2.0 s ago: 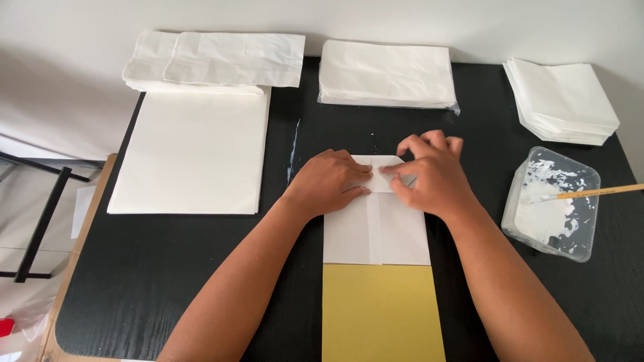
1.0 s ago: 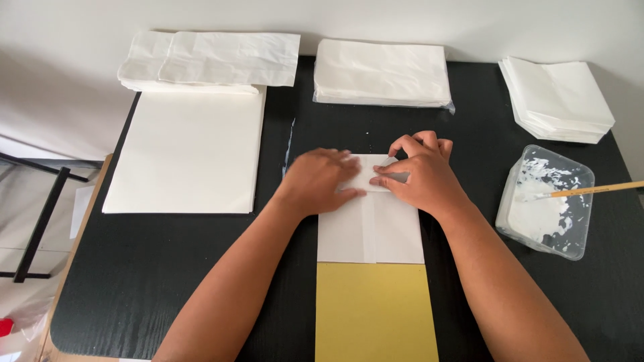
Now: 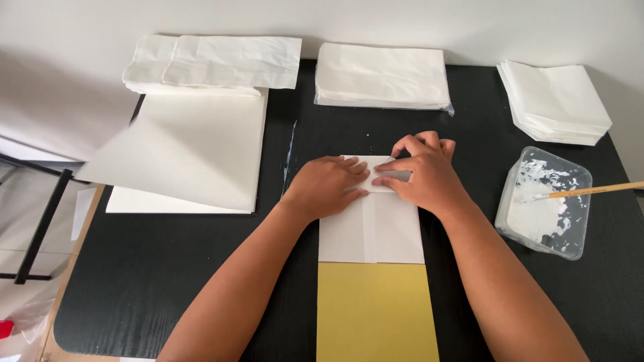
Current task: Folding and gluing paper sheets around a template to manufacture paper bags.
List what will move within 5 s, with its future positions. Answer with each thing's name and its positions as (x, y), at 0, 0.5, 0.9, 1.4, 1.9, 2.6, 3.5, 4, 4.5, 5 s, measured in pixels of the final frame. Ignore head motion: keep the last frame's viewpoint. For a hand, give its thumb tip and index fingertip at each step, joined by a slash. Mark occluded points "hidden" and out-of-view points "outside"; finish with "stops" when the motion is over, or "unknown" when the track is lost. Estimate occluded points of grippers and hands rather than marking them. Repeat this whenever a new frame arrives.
left hand: (363, 192)/(366, 173) (363, 190)/(367, 172) (363, 190)/(367, 172) (361, 193)/(365, 172) (360, 189)/(363, 173) (360, 186)/(354, 155) (354, 179)/(344, 164) (357, 189)/(360, 172) (360, 190)/(361, 173) (358, 182)/(347, 167)
right hand: (377, 182)/(383, 173) (389, 170)/(394, 174) (400, 158)/(404, 160) (375, 188)/(374, 180) (385, 175)/(391, 177) (377, 184)/(376, 180) (380, 181)/(378, 174) (402, 157)/(403, 155) (381, 177)/(381, 174) (390, 163)/(392, 163)

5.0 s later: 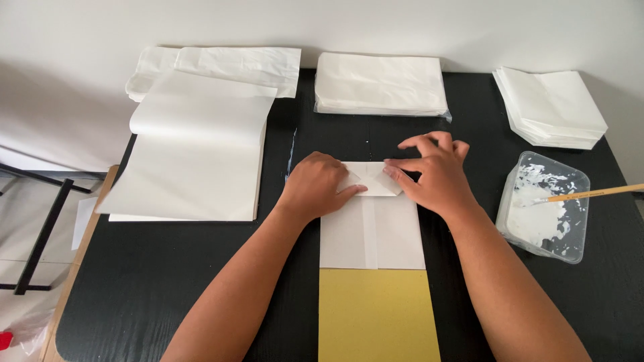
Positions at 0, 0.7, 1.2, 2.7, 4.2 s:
white paper bag: (370, 218) (372, 219) (371, 217) (481, 74) (411, 66)
yellow cardboard template: (373, 284) (373, 284) (373, 284) (339, 89) (251, 68)
left hand: (358, 188)/(347, 174) (357, 196)/(349, 176) (357, 169)/(363, 153) (359, 215)/(345, 180) (233, 125)/(239, 100)
right hand: (389, 170)/(391, 169) (392, 171)/(395, 167) (378, 173)/(380, 160) (571, 88)/(550, 107) (511, 91)/(520, 97)

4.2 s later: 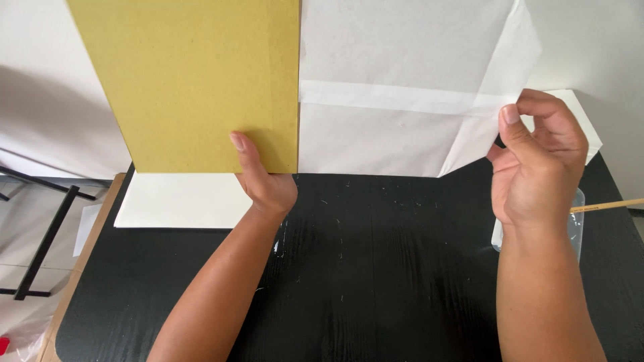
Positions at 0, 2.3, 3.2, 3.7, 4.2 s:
white paper bag: (408, 85) (537, 83) (399, 76) (379, 81) (370, 79)
yellow cardboard template: (257, 85) (373, 228) stops
left hand: (239, 138)/(245, 115) (354, 167)/(321, 159) (384, 159)/(367, 131) (376, 174)/(351, 101) (349, 145)/(355, 122)
right hand: (502, 110)/(510, 115) (642, 84)/(634, 58) (433, 129)/(428, 115) (412, 148)/(409, 144) (359, 177)/(382, 134)

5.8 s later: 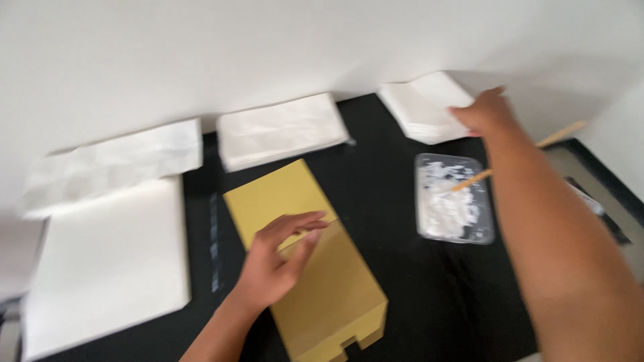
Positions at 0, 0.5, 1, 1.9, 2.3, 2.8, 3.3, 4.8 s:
white paper sheet: (109, 263) (109, 263) (103, 263) (97, 258) (93, 257) (102, 251) (125, 244) (105, 251)
bundle of long white paper bags: (113, 166) (113, 166) (113, 166) (113, 166) (113, 166) (113, 166) (128, 161) (120, 155)
left hand: (316, 233)/(323, 217) (218, 279)/(176, 226) (153, 306)/(155, 276) (115, 289)/(108, 267) (120, 284)/(104, 274) (106, 254)/(101, 235) (137, 195)/(122, 164) (109, 185)/(106, 164)
right hand: (446, 109)/(498, 86) (344, 245)/(334, 218) (348, 245)/(339, 226) (352, 238)/(342, 220) (263, 292)/(237, 268) (160, 263)/(144, 263) (159, 255)/(166, 259) (164, 226)/(147, 221)

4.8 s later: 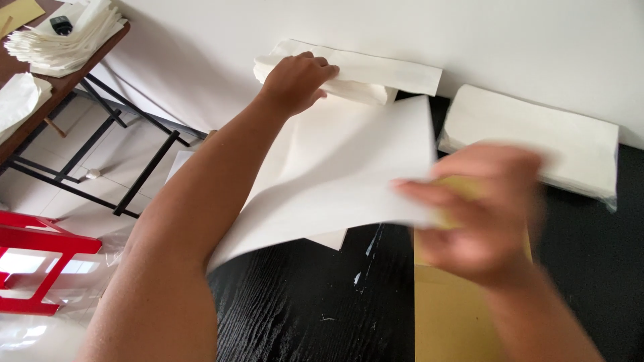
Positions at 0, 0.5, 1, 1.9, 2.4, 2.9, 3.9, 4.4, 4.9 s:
yellow cardboard template: (463, 292) (463, 292) (463, 292) (491, 307) (516, 312) outside outside outside outside
white paper sheet: (332, 176) (555, 218) (471, 335) (366, 322) (388, 347) outside (508, 335) outside (489, 322)
bundle of long white paper bags: (347, 74) (346, 88) stops
left hand: (321, 96)/(331, 76) (309, 175)/(383, 145) (389, 185)/(375, 167) (355, 206)/(338, 179) (361, 220)/(362, 194) (487, 267)/(489, 234) (469, 216)/(480, 194) (461, 349)/(462, 266) (465, 318)/(466, 252)
right hand: (424, 205)/(405, 186) outside (547, 294)/(552, 273) (504, 320)/(550, 276) (575, 310)/(566, 272) outside outside outside outside

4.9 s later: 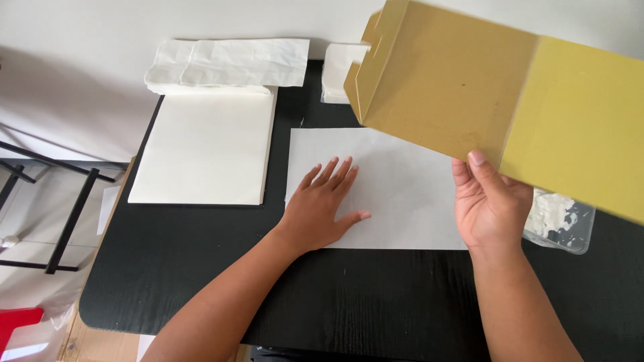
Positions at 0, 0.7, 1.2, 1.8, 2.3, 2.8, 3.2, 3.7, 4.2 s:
yellow cardboard template: (508, 103) (484, 125) (424, 180) (399, 219) (387, 223) (382, 219) (383, 219) (383, 226) (384, 229)
left hand: (368, 218)/(356, 168) (369, 188)/(375, 159) (322, 132)/(335, 123) (338, 183)/(339, 152) (337, 176)/(339, 149) (407, 261)/(408, 205) (414, 343)/(429, 281) (408, 336)/(417, 301) (407, 351)/(417, 309)
right hand: (473, 156)/(501, 129) (435, 178)/(474, 147) (515, 143)/(460, 142) (424, 190)/(421, 180) (407, 199)/(421, 183) (439, 165)/(432, 150) stops

